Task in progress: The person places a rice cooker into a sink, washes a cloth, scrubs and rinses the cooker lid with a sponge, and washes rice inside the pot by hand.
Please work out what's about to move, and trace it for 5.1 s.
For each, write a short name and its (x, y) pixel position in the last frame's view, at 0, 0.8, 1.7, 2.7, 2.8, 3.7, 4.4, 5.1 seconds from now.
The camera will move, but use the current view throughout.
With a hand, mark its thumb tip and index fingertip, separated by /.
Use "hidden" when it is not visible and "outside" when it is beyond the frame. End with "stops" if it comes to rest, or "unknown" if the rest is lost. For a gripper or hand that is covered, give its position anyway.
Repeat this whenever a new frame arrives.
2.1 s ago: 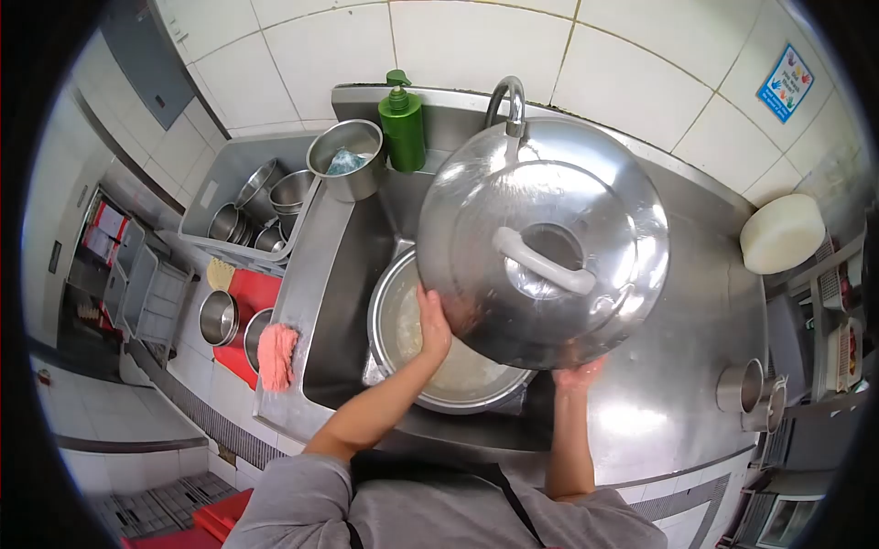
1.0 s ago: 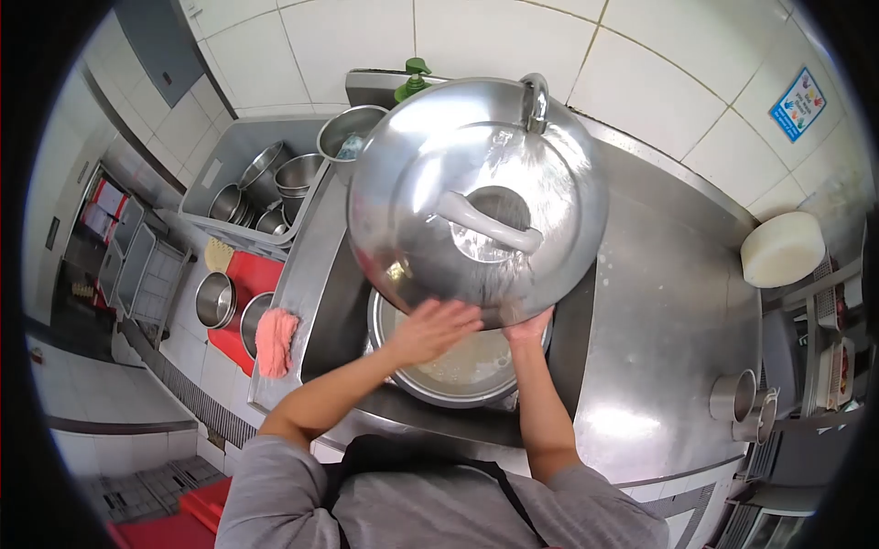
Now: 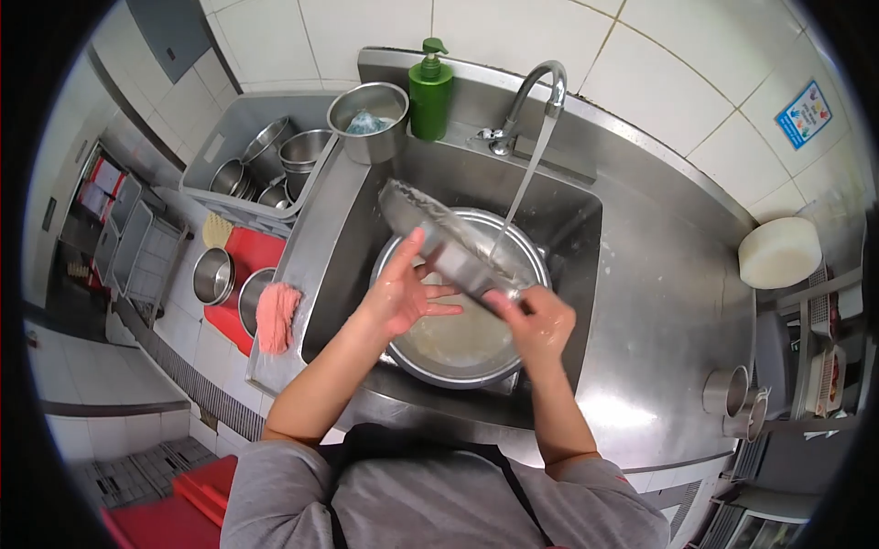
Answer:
large steel lid with white handle: (450, 244) (485, 292) (449, 268) (470, 221) (451, 221) (533, 295) (450, 260) (487, 243)
left hand: (418, 227)/(437, 234) (391, 314)/(416, 298) (352, 307)/(372, 285) (379, 169)/(377, 160) (393, 157)/(392, 134) (425, 308)/(433, 299) (467, 219)/(473, 166) (571, 201)/(581, 185)
right hand: (495, 291)/(517, 302) (495, 166)/(496, 173) (528, 198)/(535, 198) (549, 276)/(550, 267) (508, 279)/(505, 274) (638, 253)/(632, 249) (466, 299)/(477, 302) (583, 286)/(555, 277)

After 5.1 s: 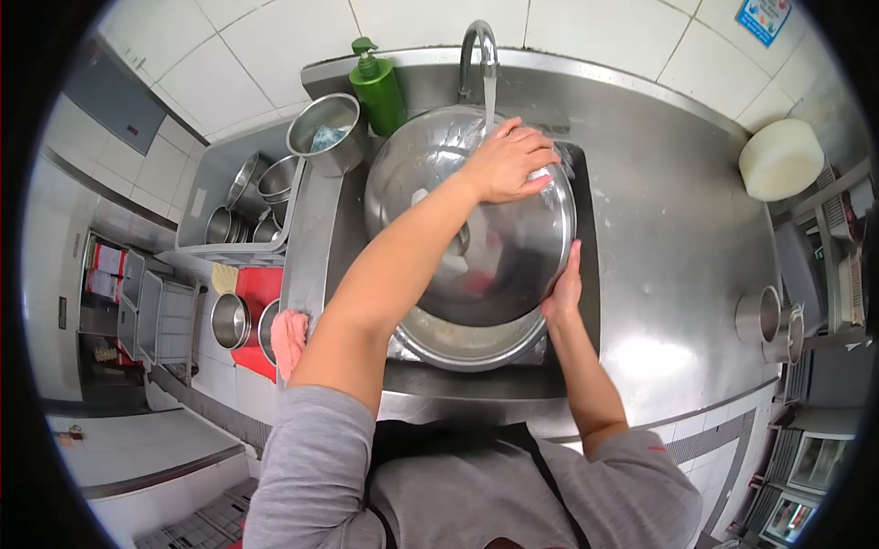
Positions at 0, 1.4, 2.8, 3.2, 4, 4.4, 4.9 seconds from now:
large steel lid with white handle: (471, 220) (469, 215) (221, 221) (243, 209) stops
large rice cooker pot: (470, 336) (470, 336) (470, 336) (470, 336) (470, 336) (470, 336) (469, 280)
left hand: (537, 156)/(544, 137) (344, 181)/(359, 189) (187, 283)/(192, 266) (208, 268)/(216, 257) (221, 309)/(216, 300) (284, 316)/(282, 306) (396, 294)/(372, 293)
right hand: (579, 240)/(549, 237) (554, 268)/(528, 252) (418, 118)/(435, 114) (313, 119)/(313, 110) (327, 134)/(332, 132) (319, 133)/(326, 130) (524, 260)/(525, 264)

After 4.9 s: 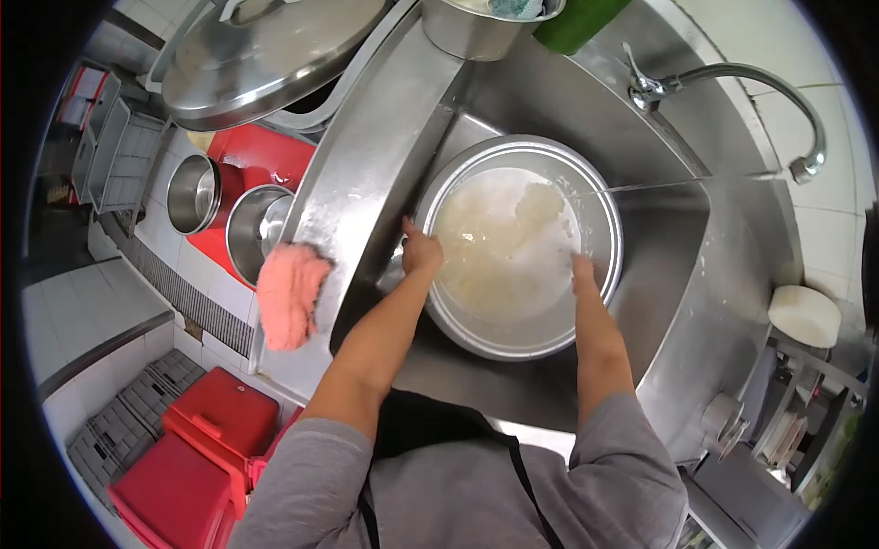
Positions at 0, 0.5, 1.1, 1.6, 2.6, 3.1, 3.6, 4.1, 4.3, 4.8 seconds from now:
large rice cooker pot: (518, 247) (518, 233) (520, 235) (522, 251) (675, 388) (676, 400) stops
small pale sponge: hidden hidden hidden (477, 3) (477, 3) (477, 3) outside outside (723, 163) (722, 407)
left hand: (436, 234)/(403, 218) (436, 232)/(409, 209) (439, 223)/(414, 213) (437, 237)/(416, 238) (681, 439)/(673, 418) (601, 436)/(606, 403) (312, 375)/(314, 338) (300, 344)/(307, 311) (449, 308)/(461, 284) (649, 49)/(619, 50)
right hand: (572, 246)/(568, 248) (533, 178)/(536, 178) (502, 312)/(500, 305) (620, 232)/(631, 232) (747, 407)/(751, 400) (728, 158)/(726, 134) outside outside (715, 129)/(717, 129) (715, 408)/(721, 399)

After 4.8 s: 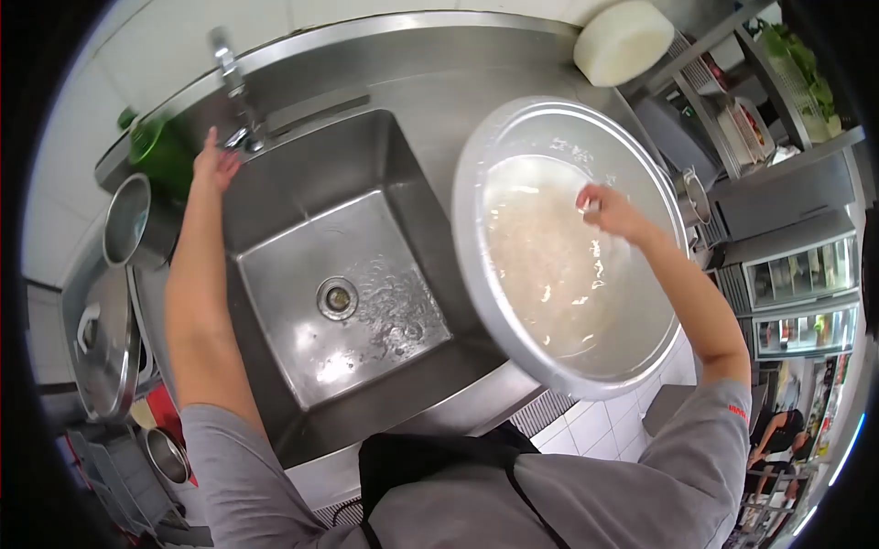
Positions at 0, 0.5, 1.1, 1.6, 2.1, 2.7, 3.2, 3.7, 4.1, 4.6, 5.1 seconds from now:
large rice cooker pot: (570, 247) (570, 247) (562, 249) (570, 252) (565, 245) (575, 236) (574, 239) (574, 237) (572, 235) stops
small pale sponge: (592, 206) (516, 304) (465, 256) (484, 258) (474, 193) (482, 221) hidden hidden hidden hidden hidden
left hand: (214, 123)/(219, 139) (406, 109)/(387, 115) (500, 144)/(459, 134) (499, 145)/(458, 139) (489, 155)/(451, 160) (492, 175)/(456, 178) (495, 174)/(459, 180) (499, 177)/(462, 178) (510, 251)/(486, 241) (484, 203)/(459, 190) (538, 307)/(511, 301)
right hand: (587, 215)/(582, 202) (521, 331)/(507, 324) (463, 269)/(454, 238) (477, 290)/(464, 260) (471, 196)/(498, 158) (483, 208)/(477, 197) (533, 312)/(500, 288) (497, 257)/(469, 245) (458, 218)/(453, 197) (474, 255)/(471, 221) (488, 177)/(525, 145)

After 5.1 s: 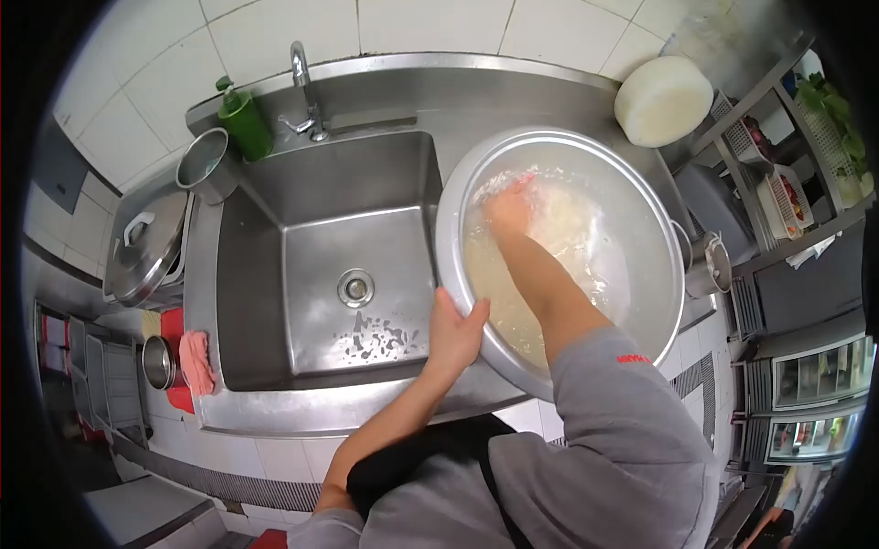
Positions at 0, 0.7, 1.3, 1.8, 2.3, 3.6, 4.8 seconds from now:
large rice cooker pot: (560, 261) (562, 267) (562, 264) (561, 265) (554, 266) (541, 266) (548, 258)
left hand: (485, 299)/(466, 291) (482, 178)/(451, 169) (479, 167)/(449, 173) (475, 169)/(448, 176) (450, 227)/(404, 206) (452, 191)/(430, 190) (443, 200)/(422, 200)
right hand: (494, 201)/(533, 178) (456, 261)/(457, 236) (458, 210)/(464, 204) (470, 200)/(471, 196) (451, 232)/(446, 217) (453, 299)/(446, 274) (458, 259)/(454, 240)

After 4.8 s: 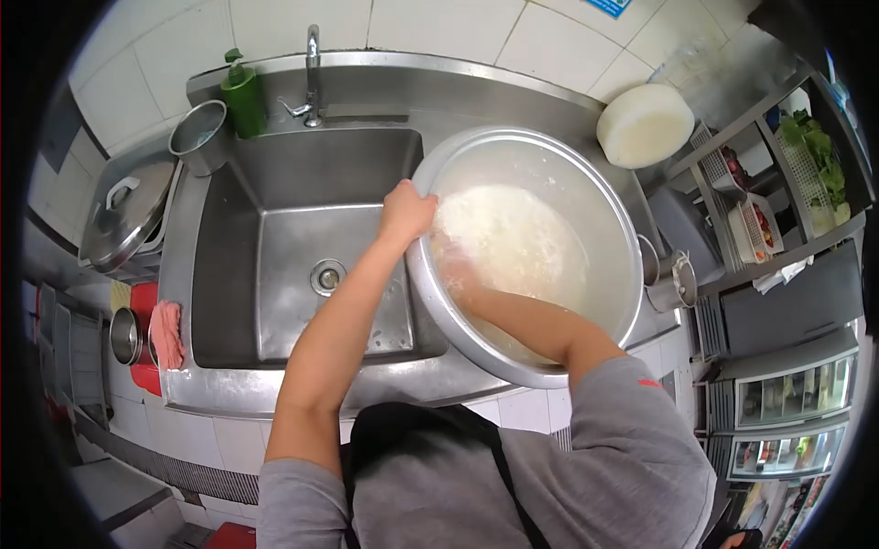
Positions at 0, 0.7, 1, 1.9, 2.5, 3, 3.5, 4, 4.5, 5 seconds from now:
large rice cooker pot: (525, 255) (520, 250) (517, 236) (515, 239) (523, 237) (531, 244) (533, 243) (531, 239) (525, 238) (534, 243)
left hand: (431, 193)/(410, 191) (432, 200)/(415, 201) (429, 213)/(415, 212) (441, 218)/(426, 219) (446, 211)/(432, 209) (441, 211)/(431, 206) (439, 212)/(429, 207) (437, 216)/(428, 207) (435, 217)/(427, 209) (438, 215)/(431, 201)
right hand: (436, 254)/(433, 235) (418, 246)/(422, 230) (449, 189)/(461, 171) (454, 220)/(468, 196) (490, 312)/(471, 296) (561, 219)/(556, 207) (494, 182)/(491, 172) (597, 262)/(591, 254) (527, 165)/(506, 162) (545, 223)/(543, 225)

